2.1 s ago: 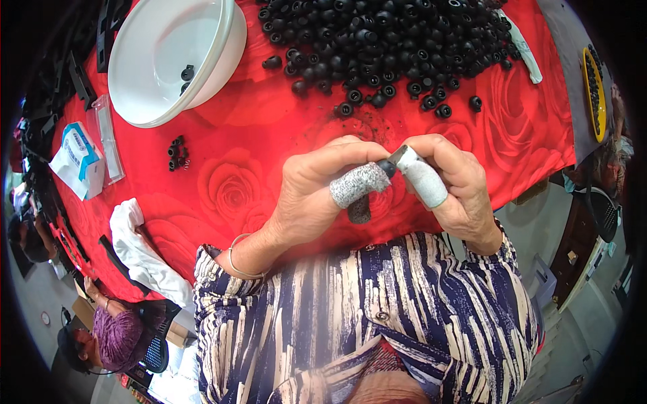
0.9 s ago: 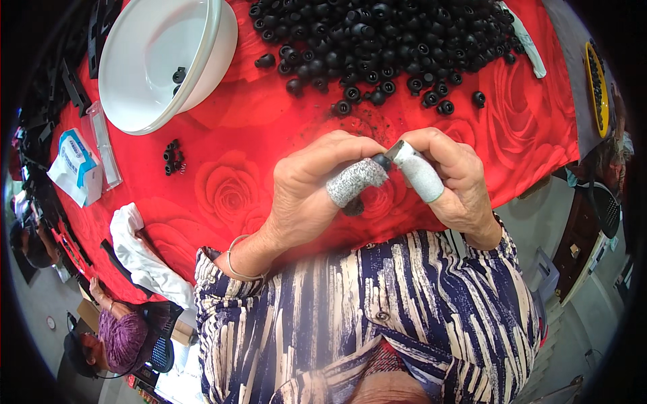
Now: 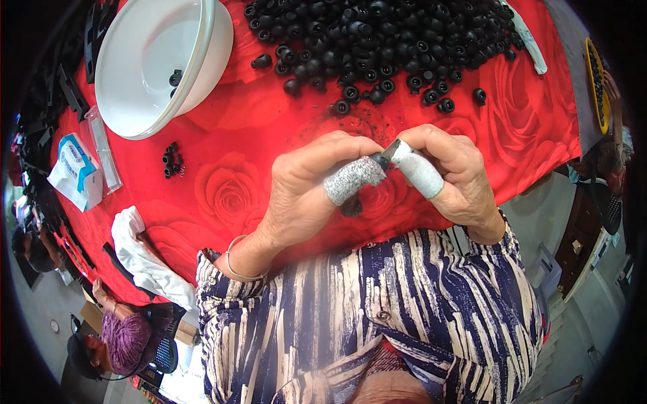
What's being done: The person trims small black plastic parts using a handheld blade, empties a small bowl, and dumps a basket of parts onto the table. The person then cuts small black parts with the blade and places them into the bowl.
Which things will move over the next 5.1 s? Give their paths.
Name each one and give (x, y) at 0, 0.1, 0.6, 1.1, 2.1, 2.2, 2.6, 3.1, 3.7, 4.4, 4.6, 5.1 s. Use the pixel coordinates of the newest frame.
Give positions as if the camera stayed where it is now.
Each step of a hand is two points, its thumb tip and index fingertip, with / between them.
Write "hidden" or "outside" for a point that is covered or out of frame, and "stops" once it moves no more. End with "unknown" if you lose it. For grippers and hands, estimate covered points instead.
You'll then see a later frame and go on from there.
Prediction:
small metal trimming blade: (392, 149) (390, 148) (390, 144) (390, 147) (395, 167) (398, 169) (412, 193) (413, 197) (423, 241) (408, 169) (403, 169) (402, 167)
small round black plastic part: (379, 162) (377, 160) (378, 157) (378, 158) (386, 176) (389, 177) (356, 141) (389, 180) (388, 190) (388, 183) (389, 183) (389, 178)
left hand: (369, 173)/(379, 150) (367, 173)/(376, 149) (367, 169)/(379, 145) (368, 171)/(379, 146) (372, 180)/(386, 165) (379, 181)/(392, 167) (346, 140)/(360, 129) (369, 168)/(387, 168) (368, 193)/(388, 180) (380, 196)/(390, 171) (383, 202)/(390, 173) (383, 193)/(386, 165)
right hand: (401, 166)/(392, 151) (401, 165)/(393, 150) (401, 162)/(390, 148) (402, 165)/(390, 149) (407, 178)/(400, 166) (411, 177)/(406, 167) (425, 197)/(422, 191) (386, 189)/(389, 165) (397, 211)/(404, 199) (417, 186)/(412, 165) (414, 190)/(409, 167) (412, 190)/(406, 167)

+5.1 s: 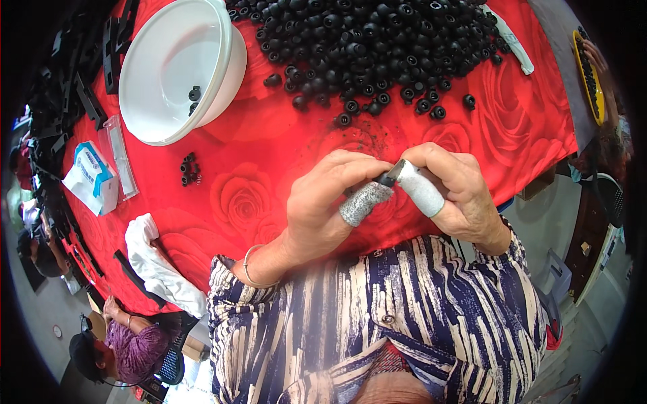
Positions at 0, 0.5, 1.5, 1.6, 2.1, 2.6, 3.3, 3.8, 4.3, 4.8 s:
small metal trimming blade: (397, 170) (386, 164) (428, 221) (433, 209) (420, 191) (406, 204) (420, 214) (420, 201) (421, 223) (414, 237)
small round black plastic part: (386, 180) (378, 171) (391, 184) (388, 182) (393, 180) (388, 194) (389, 197) (387, 199) (382, 187) (379, 177)
left hand: (382, 195)/(383, 168) (370, 183)/(373, 160) (376, 187)/(389, 170) (374, 188)/(387, 169) (375, 189)/(379, 160) (377, 192)/(391, 184) (377, 202)/(391, 194) (377, 204)/(390, 195) (375, 198)/(389, 182) (369, 189)/(383, 171)
right hand: (409, 191)/(401, 169) (400, 185)/(393, 166) (386, 199)/(398, 184) (393, 196)/(406, 180) (386, 188)/(395, 168) (380, 207)/(386, 180) (383, 210)/(386, 186) (381, 219)/(382, 191) (382, 205)/(380, 183) (400, 206)/(381, 181)

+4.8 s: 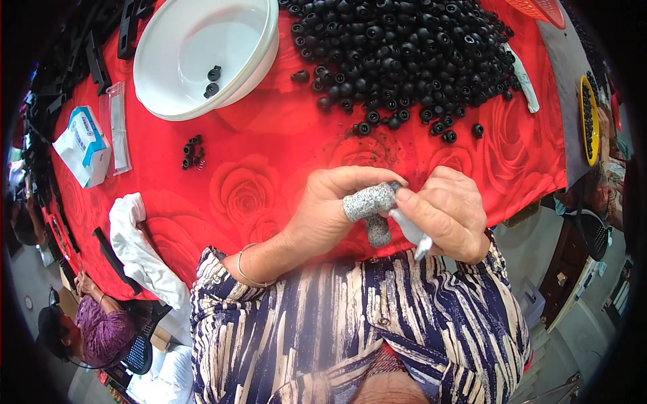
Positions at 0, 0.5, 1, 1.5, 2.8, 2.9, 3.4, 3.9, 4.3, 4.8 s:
small metal trimming blade: (423, 247) (448, 236) (440, 241) (436, 248) (411, 186) (411, 186) (441, 177) (432, 205) (413, 226) (424, 235)
small round black plastic part: (395, 188) (400, 200) (402, 206) (400, 196) (401, 195) (401, 195) (394, 185) (399, 193) (398, 189) (397, 195)
left hand: (385, 197)/(398, 182) (388, 211)/(402, 191) (389, 222)/(400, 194) (390, 210)/(399, 188) (393, 206)/(401, 185) (394, 204)/(401, 185) (389, 193)/(397, 174) (389, 204)/(396, 176) (387, 193)/(395, 178) (384, 193)/(399, 182)
right hand: (409, 218)/(402, 191) (409, 214)/(423, 184) (405, 219)/(413, 185) (411, 222)/(413, 198) (417, 198)/(418, 164) (415, 198)/(418, 164) (422, 190)/(428, 159) (407, 201)/(414, 178) (401, 204)/(406, 181) (403, 214)/(418, 196)

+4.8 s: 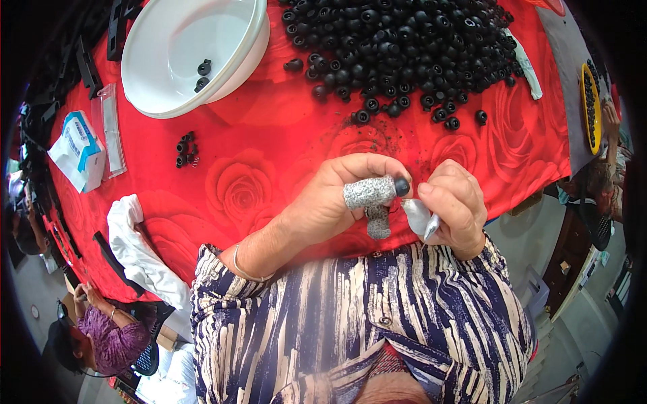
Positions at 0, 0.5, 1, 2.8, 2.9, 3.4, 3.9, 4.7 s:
small metal trimming blade: (431, 228) (436, 223) (419, 212) (413, 233) (414, 234) (440, 242) (385, 159) (418, 198)
small round black plastic part: (401, 187) (401, 187) (400, 180) hidden hidden (378, 159) (186, 23) (176, 48)
small round black plastic part: (362, 116) (362, 116) (362, 116) (362, 116) (362, 116) (362, 116) (362, 116) (379, 184)
left hand: (387, 185)/(403, 173) (387, 185)/(404, 175) (382, 174)/(402, 167) (388, 176)/(410, 186) (390, 177)/(411, 189) (360, 156)/(386, 153) (172, 33)/(155, 17) (369, 187)/(376, 185)
right hand: (408, 206)/(423, 187) (406, 204)/(428, 180) (391, 195)/(410, 164) (403, 198)/(401, 173) (402, 197)/(400, 177) (406, 206)/(419, 195) (392, 140)/(386, 114) (379, 201)/(372, 175)

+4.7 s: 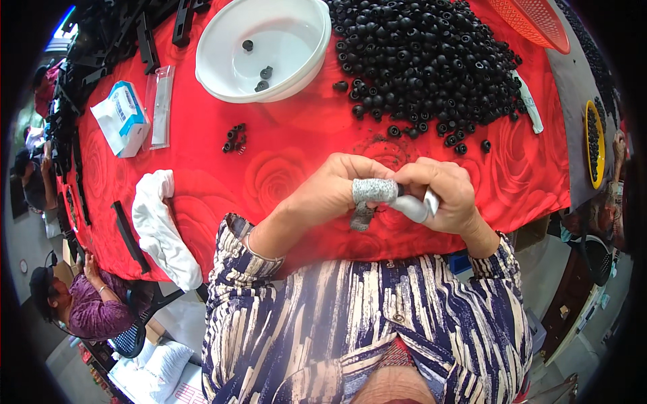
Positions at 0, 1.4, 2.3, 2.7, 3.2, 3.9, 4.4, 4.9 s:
small metal trimming blade: (431, 202) (427, 236) (434, 180) (413, 180) stops
small round black plastic part: (399, 189) (398, 202) (397, 193) stops
left hand: (392, 188)/(397, 191) (391, 210)/(403, 204) (389, 202)/(400, 185) (393, 207)/(400, 186) stops
right hand: (398, 205)/(395, 178) (399, 220)/(397, 189) (423, 200)/(416, 164) (416, 191)/(412, 160) (414, 195)/(410, 164) (412, 194)/(410, 167) (410, 195)/(411, 167) (413, 188)/(410, 165)

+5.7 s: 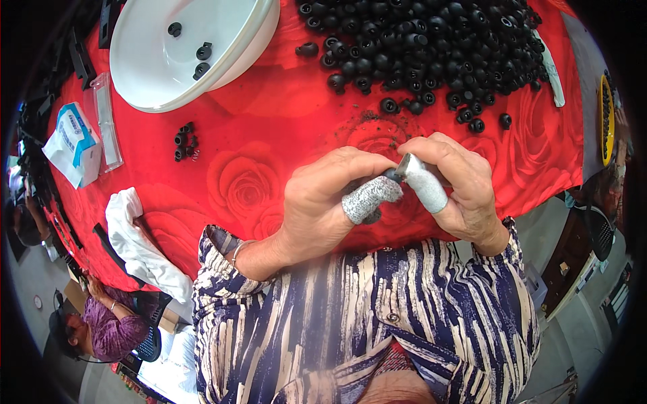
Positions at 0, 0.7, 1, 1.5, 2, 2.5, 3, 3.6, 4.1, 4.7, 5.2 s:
small metal trimming blade: (404, 166) (399, 164) (402, 167) (429, 187) (420, 232) (418, 161) (413, 160) (406, 159) (406, 159) (400, 164) (410, 198)
left hand: (394, 195)/(394, 168) (389, 196)/(388, 168) (391, 192)/(391, 165) (385, 189)/(398, 169) (388, 191)/(406, 176) (387, 187)/(397, 164) (389, 188)/(395, 160) (388, 187)/(394, 159) (388, 185)/(392, 159) (385, 185)/(390, 158) (383, 184)/(400, 167)
right hand: (412, 175)/(407, 149) (408, 176)/(405, 153) (408, 181)/(407, 157) (414, 196)/(414, 162) (409, 208)/(411, 188) (418, 174)/(415, 142) unknown

